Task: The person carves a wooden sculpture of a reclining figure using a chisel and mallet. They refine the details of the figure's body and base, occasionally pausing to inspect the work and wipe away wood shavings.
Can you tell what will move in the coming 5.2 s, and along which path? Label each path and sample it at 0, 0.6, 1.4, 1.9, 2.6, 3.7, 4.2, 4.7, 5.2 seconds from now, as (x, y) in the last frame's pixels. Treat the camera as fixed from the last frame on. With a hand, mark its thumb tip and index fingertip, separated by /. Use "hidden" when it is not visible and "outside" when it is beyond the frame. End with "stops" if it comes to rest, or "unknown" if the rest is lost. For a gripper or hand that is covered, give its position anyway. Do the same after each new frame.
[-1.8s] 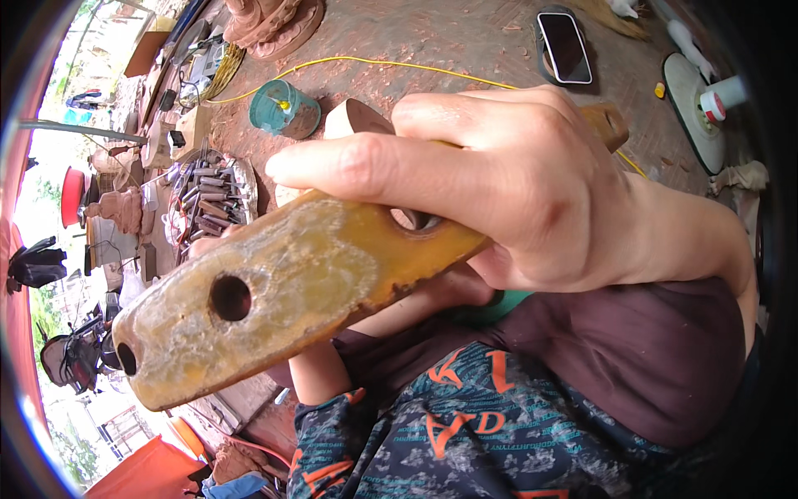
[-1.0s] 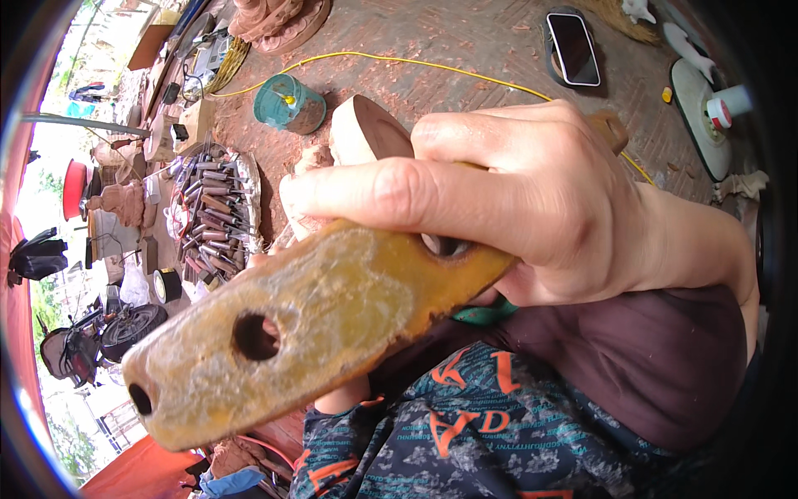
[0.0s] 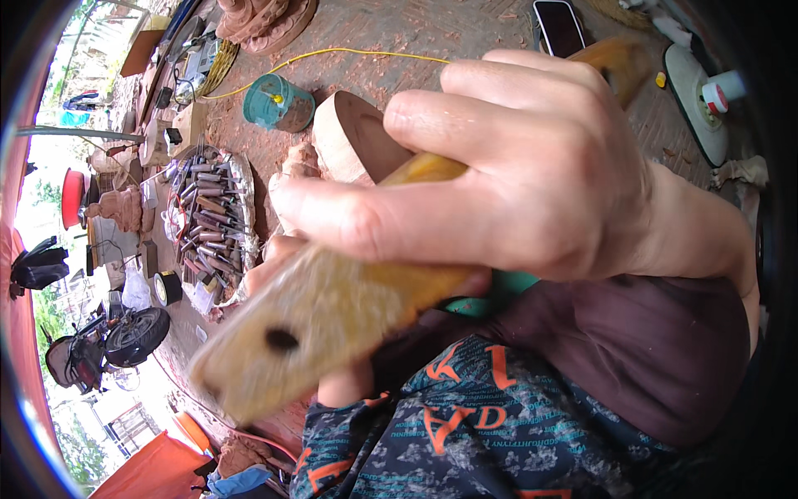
long curved yellow-brown mallet: (387, 284) (331, 300) (477, 18) outside (394, 7) (323, 249) (363, 255) (333, 202) (382, 114)
wood-handled chisel: hidden hidden (269, 139) (293, 130) (292, 142) hidden hidden hidden (300, 307)
left hand: (273, 322)/(266, 283) (238, 340)/(209, 292) (226, 91)/(249, 77) (270, 66)/(287, 80) (272, 77)/(281, 100) (263, 311)/(256, 255) (220, 316)/(203, 271) (210, 281)/(225, 259) (296, 345)/(315, 308)
right hand: (411, 215)/(319, 199) (374, 249)/(280, 178) (478, 78)/(464, 3) (372, 24)/outside (404, 41)/outside (355, 219)/(284, 140) (425, 205)/(328, 165) (456, 169)/(360, 119) (463, 167)/(399, 86)

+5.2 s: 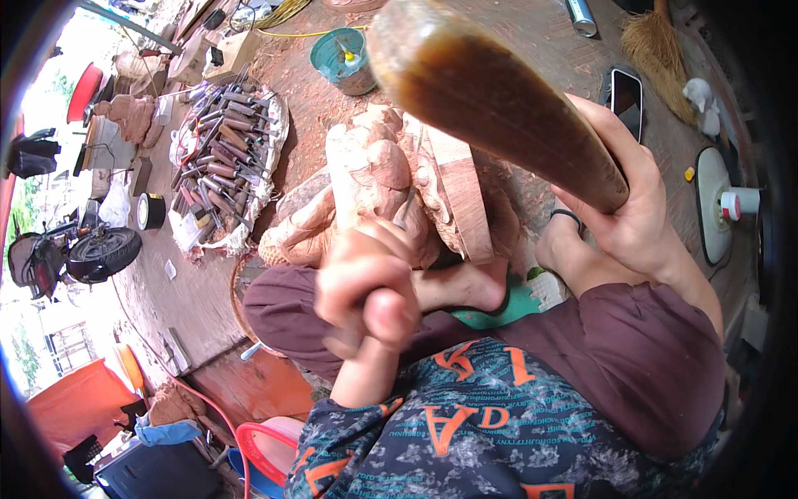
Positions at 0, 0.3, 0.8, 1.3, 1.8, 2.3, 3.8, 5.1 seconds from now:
long curved yellow-brown mallet: (517, 112) (521, 110) (529, 114) (531, 114) (540, 123) (597, 108) (570, 36) (523, 150)
wood-handled chisel: (384, 268) (368, 276) (398, 273) (412, 282) (344, 284) (487, 251) (343, 130) (423, 258)
left hand: (377, 311)/(392, 273) (373, 373)/(392, 294) (450, 359)/(422, 305) (434, 380)/(409, 321) (354, 371)/(370, 282) (581, 327)/(572, 311) (289, 59)/(333, 69) (487, 307)/(468, 288)
right hand: (563, 187)/(549, 98) (557, 189)/(545, 105) (552, 193)/(543, 104) (556, 193)/(549, 111) (556, 196)/(548, 117) (595, 188)/(591, 118) (548, 107)/(542, 44) (578, 228)/(550, 118)

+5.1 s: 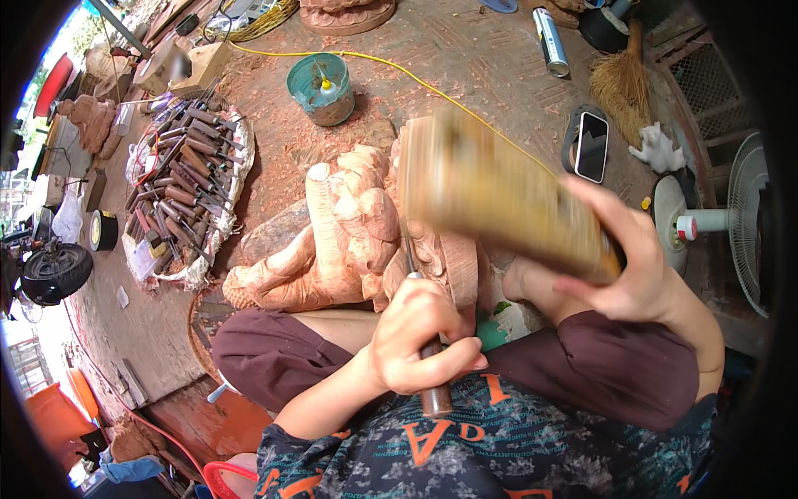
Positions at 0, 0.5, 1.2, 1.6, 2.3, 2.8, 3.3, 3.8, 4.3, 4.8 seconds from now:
long curved yellow-brown mallet: (524, 212) (559, 337) (576, 340) (566, 325) (572, 337) (582, 352) (553, 312) (580, 320) (615, 323) (613, 312)
wood-handled chisel: (421, 312) (418, 292) (439, 270) (432, 270) (430, 278) (425, 271) (419, 267) (439, 274) (451, 266) (446, 254)
left hand: (482, 354)/(470, 341) (483, 323)/(454, 320) (501, 278)/(479, 287) (490, 267)/(468, 281) (494, 288)/(468, 298) (486, 281)/(460, 293) (472, 273)/(443, 284) (506, 281)/(486, 289) (518, 257)/(489, 279) (510, 246)/(487, 266)
right hand: (565, 281)/(555, 187) (564, 284)/(556, 292) (571, 285)/(568, 289) (576, 274)/(574, 270) (576, 277)/(571, 279) (580, 285)/(575, 285) (579, 264)/(573, 261) (584, 259)/(583, 262) (598, 244)/(612, 245) (603, 242)/(616, 232)

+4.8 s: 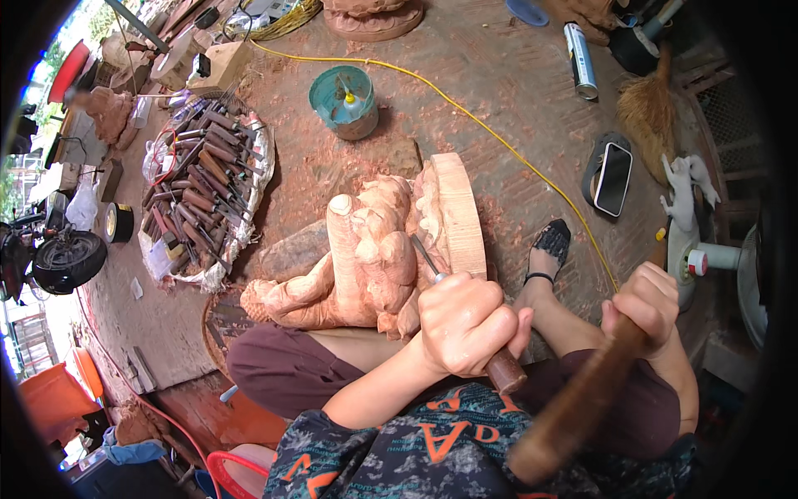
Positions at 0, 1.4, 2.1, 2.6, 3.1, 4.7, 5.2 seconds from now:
long curved yellow-brown mallet: (605, 372) (540, 202) (496, 176) (520, 189) (532, 179) (596, 414) (600, 397)
wood-handled chisel: (459, 306) (402, 439) (304, 273) (300, 298) (303, 279) (463, 346) (459, 341)
carved wooden figure on round lotus base: (374, 256) (374, 256) (380, 272) (396, 266) (402, 270) (389, 268) (389, 268)
left hand: (519, 304)/(496, 321) outside (334, 302)/(309, 281) (349, 317)/(323, 288) (334, 293)/(315, 282) (505, 372)/(492, 366) (506, 369)/(490, 365)
right hand: (610, 301)/(622, 299) (515, 240)/(524, 194) (433, 165)/(449, 169) (469, 187)/(469, 174) (490, 203)/(500, 155) (613, 357)/(589, 389) (615, 345)/(591, 384)

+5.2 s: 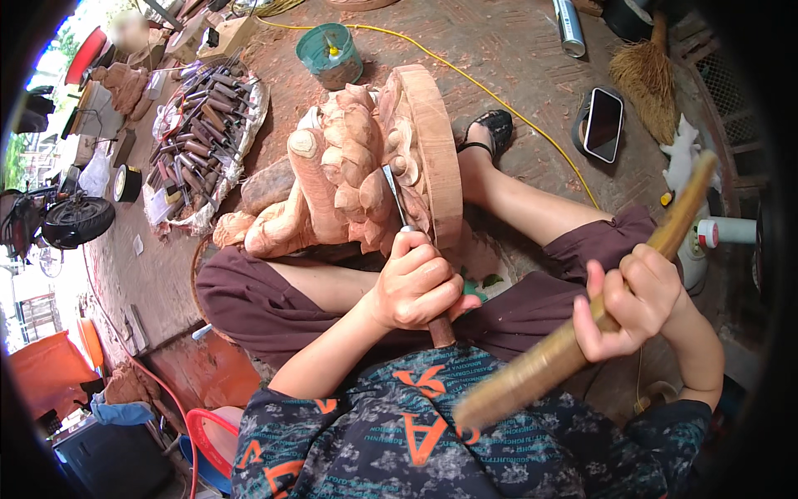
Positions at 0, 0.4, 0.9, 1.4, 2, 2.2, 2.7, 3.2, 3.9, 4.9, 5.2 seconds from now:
long curved yellow-brown mallet: (592, 327) (590, 334) (588, 325) (589, 337) (581, 305) (594, 317) (587, 305) (575, 319) (550, 320) (568, 336) (567, 315)
wood-handled chisel: (416, 256) (418, 253) (417, 260) (429, 258) (432, 251) (433, 251) (424, 249) (401, 257) (406, 254) (415, 259) (423, 254)
left hand: (474, 298)/(453, 286) (478, 296)/(454, 282) (488, 319)/(455, 311) (502, 296)/(473, 285) (503, 281)/(474, 278) (503, 277)/(473, 278) (488, 275)/(465, 276) (472, 321)/(444, 312) (458, 308)/(432, 300) (481, 308)/(458, 297) (490, 288)/(466, 283)
right hand: (604, 259)/(577, 304) (607, 252)/(583, 300) (608, 245)/(585, 277) (601, 255)/(583, 293) (605, 240)/(590, 273) (611, 239)/(594, 274) (611, 232)/(587, 262) (595, 244)/(576, 273) (580, 249)/(545, 282) (586, 253)/(564, 290) (594, 249)/(568, 284)

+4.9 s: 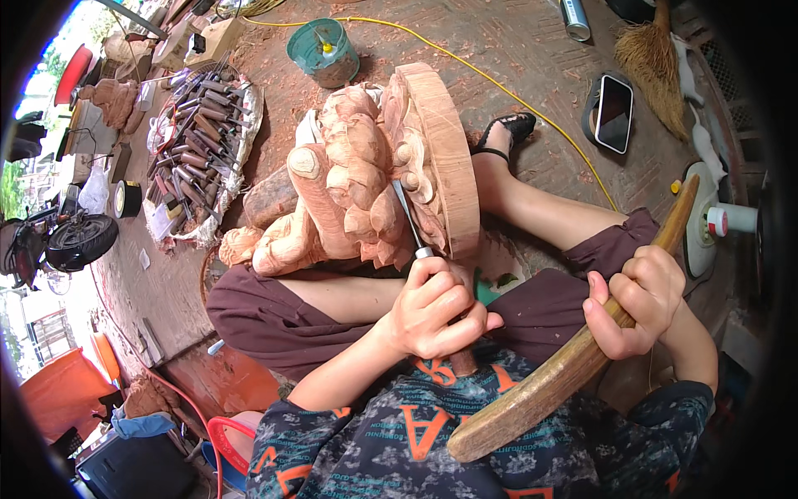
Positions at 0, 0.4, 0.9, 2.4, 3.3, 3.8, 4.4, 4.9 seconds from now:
long curved yellow-brown mallet: (586, 352) (585, 328) (596, 328) (596, 332) (594, 287) (614, 311) (608, 304) (619, 306)
wood-handled chisel: (431, 274) (439, 268) (436, 261) (434, 259) (422, 244) (424, 265) (429, 257) (433, 249)
left hand: (500, 320)/(477, 313) (508, 299)/(485, 297) (506, 285)/(485, 286) (498, 293)/(475, 294) (489, 277)/(468, 273) (497, 302)/(477, 297) (504, 289)/(482, 284) (507, 272)/(486, 272)
right hand: (605, 264)/(584, 309) (612, 258)/(588, 299) (619, 253)/(600, 288) (619, 251)/(599, 288) (619, 231)/(608, 246) (626, 217)/(613, 263) (626, 230)/(610, 260) (631, 233)/(617, 255)

